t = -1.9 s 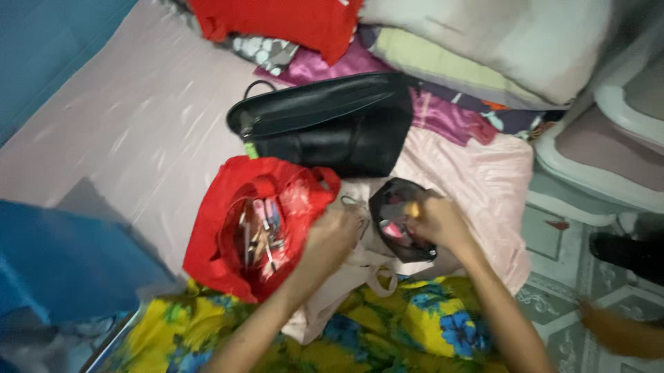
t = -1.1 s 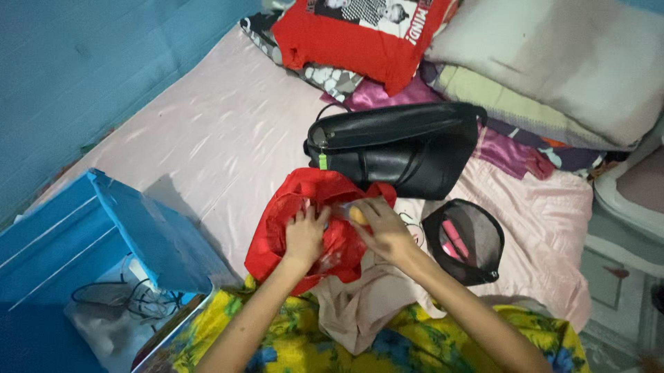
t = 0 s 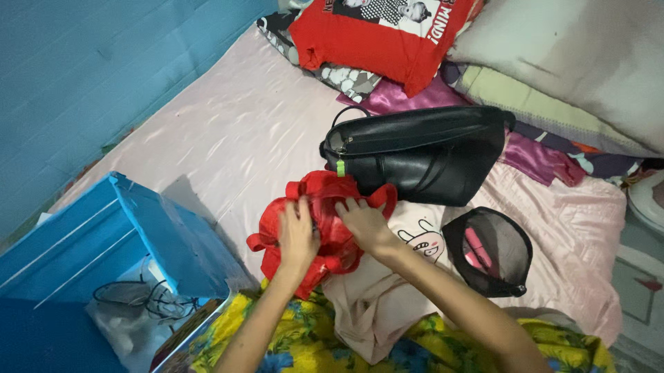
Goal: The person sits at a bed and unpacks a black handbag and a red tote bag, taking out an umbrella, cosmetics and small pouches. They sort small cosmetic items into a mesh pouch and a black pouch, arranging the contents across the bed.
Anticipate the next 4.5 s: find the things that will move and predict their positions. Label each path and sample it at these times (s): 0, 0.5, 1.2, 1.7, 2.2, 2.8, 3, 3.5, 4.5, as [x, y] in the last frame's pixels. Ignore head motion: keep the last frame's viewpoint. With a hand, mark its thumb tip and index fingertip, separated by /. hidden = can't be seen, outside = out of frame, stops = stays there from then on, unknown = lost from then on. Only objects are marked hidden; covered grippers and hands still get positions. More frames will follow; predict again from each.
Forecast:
red tote bag: [316, 233] [316, 236] [310, 213] [312, 219] [319, 234] [321, 241] stops
black mesh pouch: [488, 252] [488, 252] [488, 252] [488, 252] [488, 252] [495, 266] [484, 270] [489, 252] [489, 252]
pale pink bottle with bright pink cap: [472, 260] [472, 260] [472, 260] [472, 260] [472, 260] [472, 269] [471, 271] [474, 250] [405, 262]
left hand: [312, 233]/[301, 195] [314, 228]/[287, 196] [298, 198]/[301, 146] [306, 218]/[312, 163] [333, 236]/[335, 198] [473, 311]/[486, 281] [453, 296]/[463, 283] [464, 269]/[463, 252] [374, 272]/[373, 254]
right hand: [357, 224]/[345, 205] [360, 238]/[345, 215] [354, 219]/[342, 207] [341, 213]/[332, 205] [401, 248]/[394, 234] [475, 274]/[474, 240] [470, 280]/[468, 259] [494, 271]/[505, 257] [424, 273]/[422, 254]

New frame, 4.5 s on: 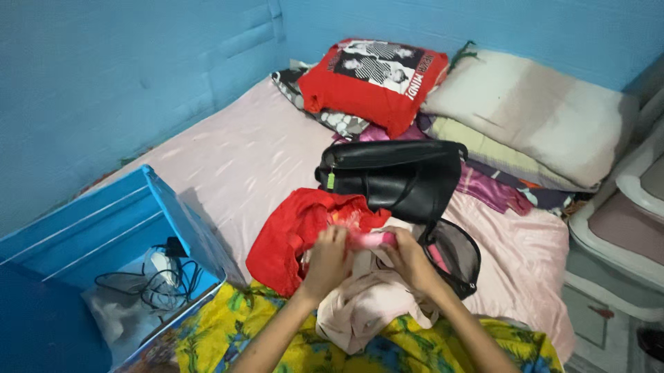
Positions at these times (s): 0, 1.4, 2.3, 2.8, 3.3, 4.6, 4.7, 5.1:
red tote bag: [301, 236] [304, 229] [304, 223] [304, 230] [303, 241] stops
black mesh pouch: [451, 257] [451, 257] [451, 257] [451, 257] [441, 264] [440, 273] [441, 269] [448, 258]
pale pink bottle with bright pink cap: [371, 239] [329, 226] hidden hidden hidden hidden hidden hidden
pink cosmetic tube: [438, 257] [438, 257] [438, 257] [438, 257] hidden [425, 250] [427, 252] [449, 241]
left hand: [347, 248]/[347, 232] [295, 223]/[293, 211] [298, 222]/[297, 211] [298, 233]/[296, 221] [352, 229]/[348, 222] [414, 288]/[423, 276] [415, 283]/[424, 271] [366, 240]/[375, 223]
right hand: [385, 245]/[383, 230] [330, 238]/[325, 220] [314, 233]/[314, 228] [315, 228]/[313, 221] [419, 234]/[421, 233] [425, 265]/[433, 254] [423, 261]/[432, 255] [449, 251]/[448, 236]

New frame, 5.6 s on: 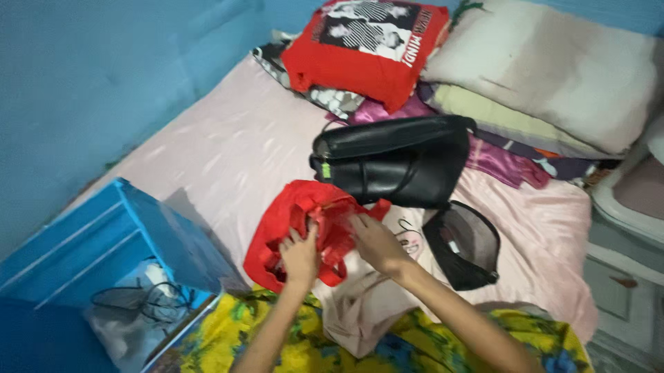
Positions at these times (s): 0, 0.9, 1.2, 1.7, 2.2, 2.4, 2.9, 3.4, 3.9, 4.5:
black mesh pouch: [462, 246] [462, 246] [462, 246] [462, 246] [458, 249] [460, 251] [461, 251] [460, 255] [458, 256] [438, 225]
left hand: [321, 251]/[313, 218] [285, 232]/[289, 208] [286, 234]/[289, 209] [298, 236]/[298, 219] [378, 234]/[361, 213] [413, 245]/[404, 221] [455, 251]/[450, 231] [438, 257]/[438, 241] [424, 261]/[428, 236] [415, 246]/[416, 236]
right hand: [357, 238]/[351, 221] [301, 221]/[308, 213] [300, 225]/[303, 212] [330, 228]/[330, 221] [465, 248]/[464, 243] [467, 264]/[462, 255] [455, 261]/[457, 255] [453, 245]/[454, 230] [451, 252]/[451, 244] [444, 246]/[445, 240]

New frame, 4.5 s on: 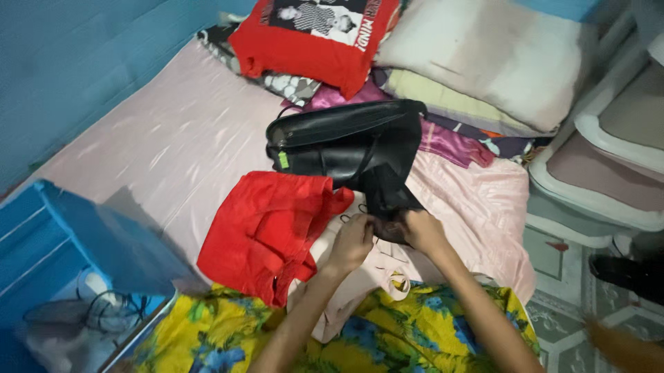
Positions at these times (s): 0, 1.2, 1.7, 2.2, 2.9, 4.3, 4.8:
red tote bag: [266, 234] [259, 220] [265, 229] [265, 228] [265, 231] [263, 224] [266, 224]
small lip gloss with silver cap: [380, 224] [324, 201] [308, 218] [284, 226] hidden hidden hidden
left hand: [370, 226]/[371, 217] [297, 220]/[288, 192] [275, 221]/[283, 207] [264, 229]/[268, 213] [259, 240]/[263, 210] [246, 227]/[248, 195] [242, 231]/[249, 198]
right hand: [397, 224]/[398, 219] [328, 207]/[329, 195] [312, 225]/[311, 212] [284, 233]/[283, 221] [291, 232]/[295, 213] [270, 236]/[259, 216] [254, 251]/[245, 247]

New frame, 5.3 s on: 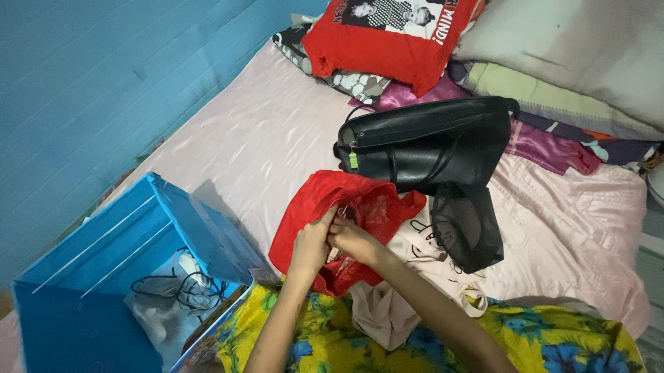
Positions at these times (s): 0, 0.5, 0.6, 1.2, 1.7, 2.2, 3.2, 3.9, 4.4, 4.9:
red tote bag: [338, 230] [338, 230] [337, 230] [338, 231] [338, 232] [333, 232] [337, 200] [360, 234] [355, 240] [355, 240]
black mesh pouch: [466, 227] [466, 227] [466, 227] [466, 227] [466, 227] [466, 227] [466, 227] [466, 227] [490, 233] [517, 228]
left hand: [322, 239]/[335, 206] [330, 229]/[337, 204] [326, 231]/[335, 204] [328, 234]/[342, 205] [337, 240]/[341, 208] [362, 261]/[345, 234] [302, 209]/[302, 208] [368, 253]/[368, 225] [482, 263]/[476, 237] [526, 273]/[514, 244]
right hand: [332, 248]/[322, 244] [336, 246]/[330, 241] [335, 247]/[327, 240] [337, 248]/[327, 237] [351, 245]/[342, 225] [354, 228]/[360, 228] [396, 229]/[390, 225] [444, 266]/[446, 243] [513, 245]/[518, 244] [520, 251]/[527, 254]

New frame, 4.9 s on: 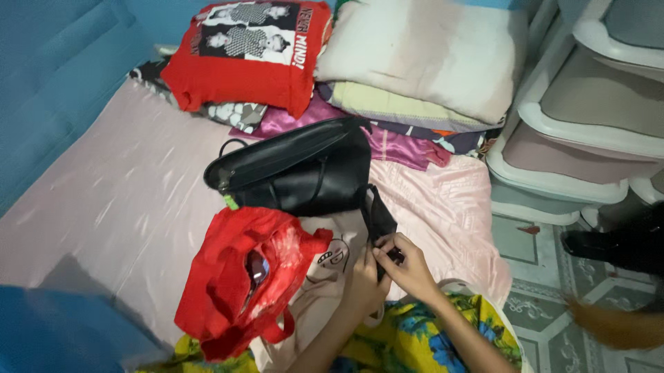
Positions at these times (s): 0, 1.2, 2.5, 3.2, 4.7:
black mesh pouch: [381, 228] [367, 222] [370, 240] [361, 240] [361, 240]
cream tote bag with rabbit print: [332, 282] [332, 282] [322, 306] [321, 308] [309, 298]
left hand: [388, 270]/[376, 245] [375, 263]/[362, 249] [309, 298]/[308, 271] [322, 310]/[317, 281] [298, 287]/[295, 280]
right hand: [377, 252]/[384, 252] [375, 177]/[378, 173] [363, 252]/[365, 217] [343, 269]/[337, 243] [323, 332]/[298, 320]

